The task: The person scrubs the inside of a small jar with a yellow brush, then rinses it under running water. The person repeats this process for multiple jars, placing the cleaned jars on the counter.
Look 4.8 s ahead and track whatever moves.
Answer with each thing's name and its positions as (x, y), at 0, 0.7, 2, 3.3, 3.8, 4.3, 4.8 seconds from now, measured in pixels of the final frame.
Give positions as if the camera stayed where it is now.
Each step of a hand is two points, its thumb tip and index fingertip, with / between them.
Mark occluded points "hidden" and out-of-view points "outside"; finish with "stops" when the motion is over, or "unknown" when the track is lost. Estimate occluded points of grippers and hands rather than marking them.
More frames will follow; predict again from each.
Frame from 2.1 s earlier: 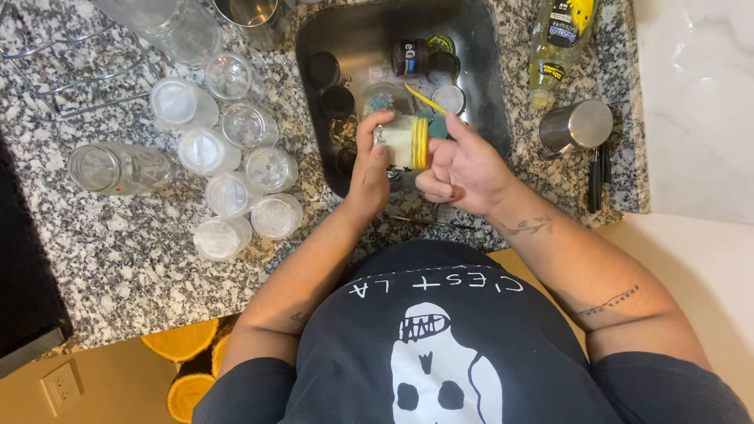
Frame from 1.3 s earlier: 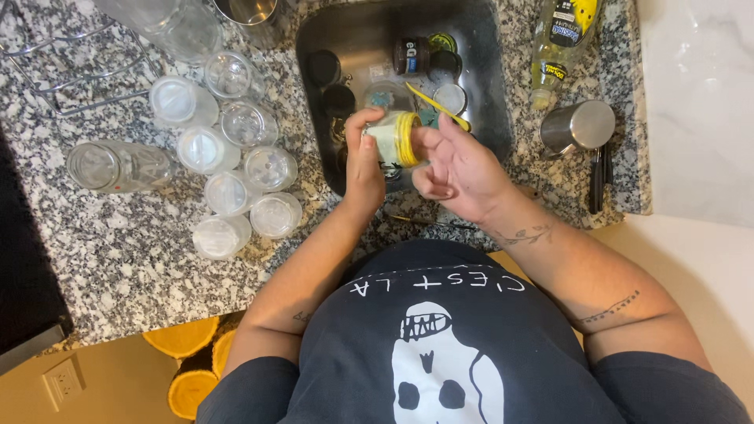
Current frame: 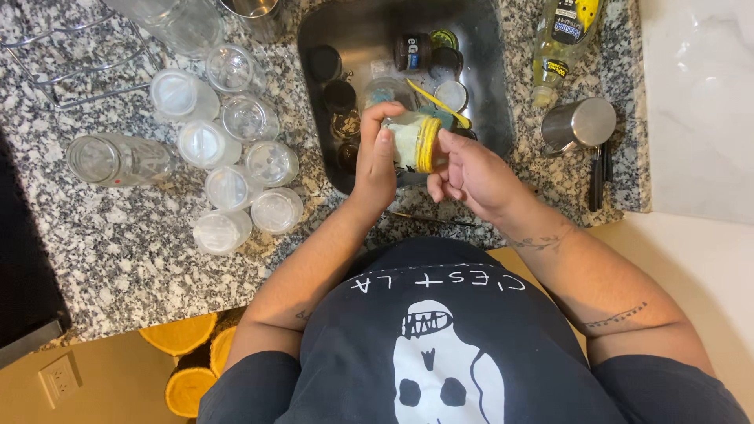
left hand: (378, 131)/(398, 111) (370, 130)/(388, 114) (373, 126)/(392, 112) (365, 126)/(395, 116) (369, 128)/(401, 123) (370, 129)/(404, 110) (395, 138)/(399, 122)
right hand: (443, 127)/(417, 152) (440, 133)/(417, 147) (449, 121)/(418, 127) (443, 135)/(414, 137) (447, 145)/(423, 149) (419, 165)/(411, 144) (440, 133)/(421, 130)

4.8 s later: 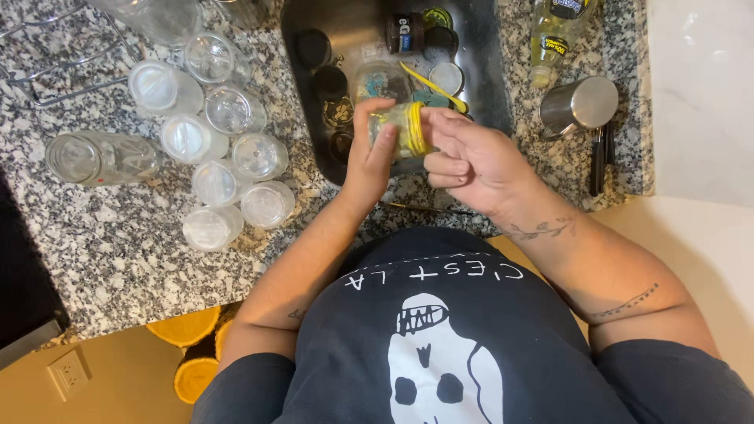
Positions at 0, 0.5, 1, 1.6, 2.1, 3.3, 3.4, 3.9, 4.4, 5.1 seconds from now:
small glass jar with yellow rim: (398, 130) (397, 128) (405, 135) (406, 135) (399, 133) (396, 142) (395, 136) (403, 126) (400, 123) (394, 82)
left hand: (387, 126)/(391, 107) (374, 119)/(387, 104) (379, 118)/(400, 104) (375, 113)/(396, 107) (366, 102)/(393, 103) (373, 108)/(397, 106) (366, 130)/(383, 108) (411, 158)/(389, 114) (408, 154)/(382, 106) (364, 62)/(394, 50)
right hand: (432, 119)/(413, 116) (443, 117)/(422, 112) (451, 128)/(429, 117) (445, 130)/(430, 120) (431, 139)/(416, 123) (399, 151)/(388, 111) (426, 113)/(397, 94) (456, 91)/(411, 90) (435, 104)/(411, 92) outside

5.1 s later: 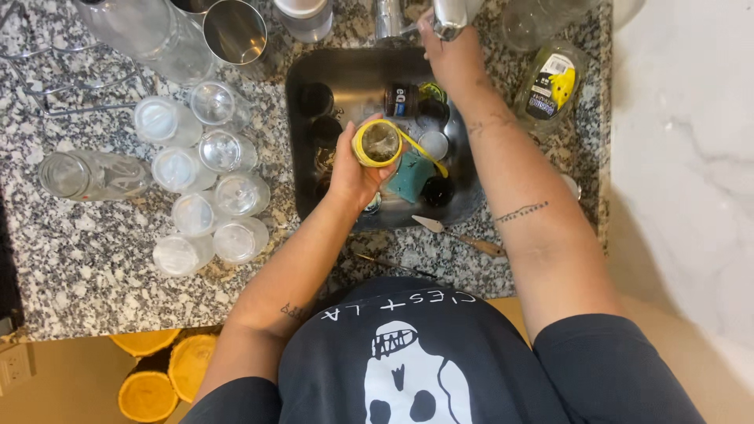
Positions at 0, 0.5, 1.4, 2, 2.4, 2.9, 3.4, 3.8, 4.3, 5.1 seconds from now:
small glass jar with yellow rim: (378, 144) (399, 136) (371, 144) (368, 154) (398, 149) (406, 145) (342, 140) (360, 158) (352, 174) (359, 166)
brown scouring pad: hidden hidden hidden hidden hidden (444, 139) (409, 142) (389, 154) (371, 173) (381, 153)
left hand: (353, 123)/(382, 117) (378, 118)/(410, 122) (360, 125)/(357, 126) (360, 131)/(354, 128) (375, 132)/(393, 136) (393, 120)/(405, 133) (342, 128)/(325, 115) (349, 144)/(346, 136) (336, 155)/(339, 153) (363, 157)/(351, 150)
right hand: (423, 22)/(421, 30) (416, 47)/(416, 43) (394, 143)/(396, 140) (403, 148)/(411, 143) (438, 141)/(443, 142) (449, 135)/(453, 138) (414, 135)/(417, 143) (389, 145)/(402, 134) (364, 182)/(359, 172) (413, 132)/(411, 128)

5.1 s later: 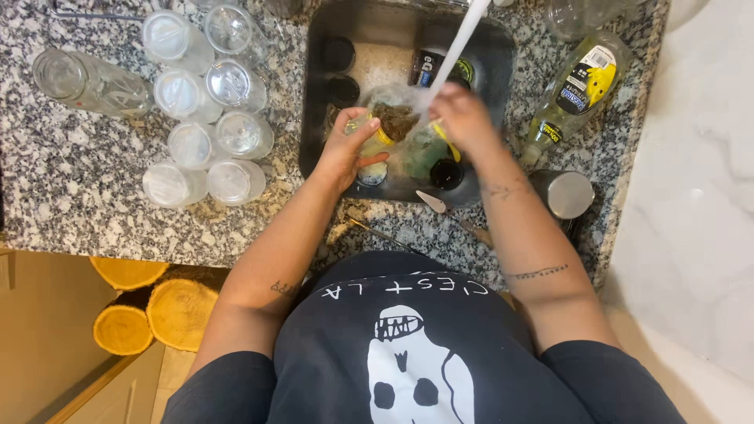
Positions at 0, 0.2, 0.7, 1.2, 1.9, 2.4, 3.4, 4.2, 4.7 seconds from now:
small glass jar with yellow rim: (370, 130) (374, 126) (369, 129) (371, 130) (381, 133) (369, 128) (378, 127) (378, 121) (385, 127)
brown scouring pad: (395, 120) (400, 118) (399, 125) (389, 127) (404, 131) (405, 128) (402, 132) (400, 125) (411, 136)
left hand: (376, 119)/(364, 111) (382, 118)/(369, 113) (382, 126)/(367, 120) (352, 106)/(360, 104) (371, 137)/(372, 119) (347, 116)/(355, 103) (375, 107)/(372, 102) (373, 107)/(369, 102) (370, 93)/(388, 111)
right hand: (432, 102)/(431, 98) (461, 18)/(456, 25) outside/(458, 6) (395, 107)/(390, 126) (409, 119)/(396, 140) (399, 136)/(395, 111) (388, 130)/(392, 129) (395, 112)/(393, 131) (395, 162)/(408, 131)

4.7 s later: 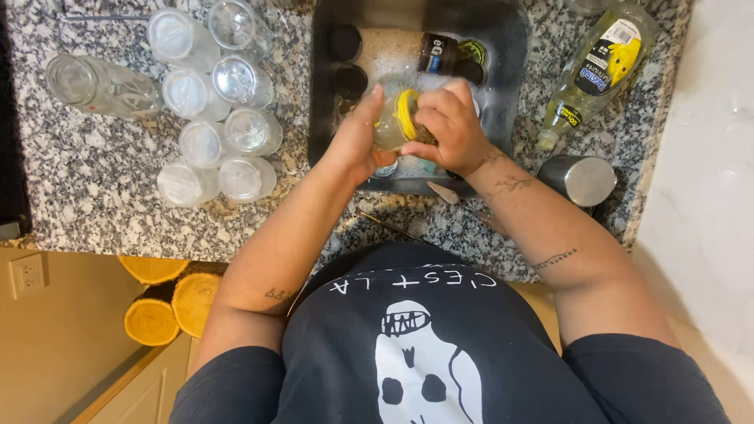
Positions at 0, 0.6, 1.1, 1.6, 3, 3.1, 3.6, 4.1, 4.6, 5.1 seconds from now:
small glass jar with yellow rim: (395, 119) (388, 112) (393, 105) (395, 109) (394, 135) (396, 133) (398, 131) (394, 127) (382, 125) (399, 126)
brown scouring pad: (422, 127) (413, 116) (415, 110) hidden (427, 136) (427, 133) (424, 130) (422, 127) (412, 130) (415, 134)
left hand: (379, 85)/(397, 102) (363, 80)/(382, 102) (370, 80)/(384, 95) (395, 106)/(390, 88) (386, 93)/(410, 135) (385, 96)/(406, 130) (387, 126)/(381, 106) (373, 98)/(396, 120) (356, 99)/(389, 119) (409, 153)/(406, 126)
right hand: (406, 155)/(419, 122) (399, 145)/(409, 115) (405, 103)/(406, 106) (418, 73)/(399, 99) (419, 116)/(420, 134) (422, 114)/(417, 127) (434, 113)/(415, 129) (414, 140)/(416, 125) (395, 141)/(406, 129) (417, 77)/(405, 97)

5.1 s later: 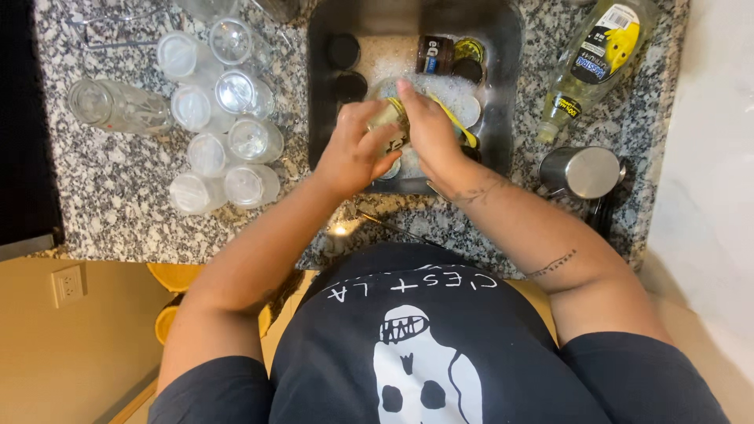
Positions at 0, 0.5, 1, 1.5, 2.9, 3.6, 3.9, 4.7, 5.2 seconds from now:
small glass jar with yellow rim: (388, 126) (390, 138) (382, 135) (389, 130) (385, 127) (372, 154) (376, 152) (374, 171) (365, 139)
brown scouring pad: (401, 133) (404, 137) (407, 141) hidden hidden (392, 154) (423, 139) (379, 163) (388, 156)
left hand: (400, 152)/(394, 126) (385, 140)/(391, 117) (364, 123)/(366, 93) (395, 153)/(391, 125) (392, 154)/(392, 127) (355, 122)/(385, 139) (352, 129)/(383, 130) (358, 139)/(382, 141) (355, 130)/(364, 117)
right hand: (400, 76)/(395, 97) (416, 131)/(408, 147) (386, 143)/(393, 139) (398, 85)/(395, 106) (390, 84)/(378, 100) (383, 161)/(392, 146) (431, 130)/(435, 110) (367, 159)/(367, 143) (380, 157)/(378, 137)

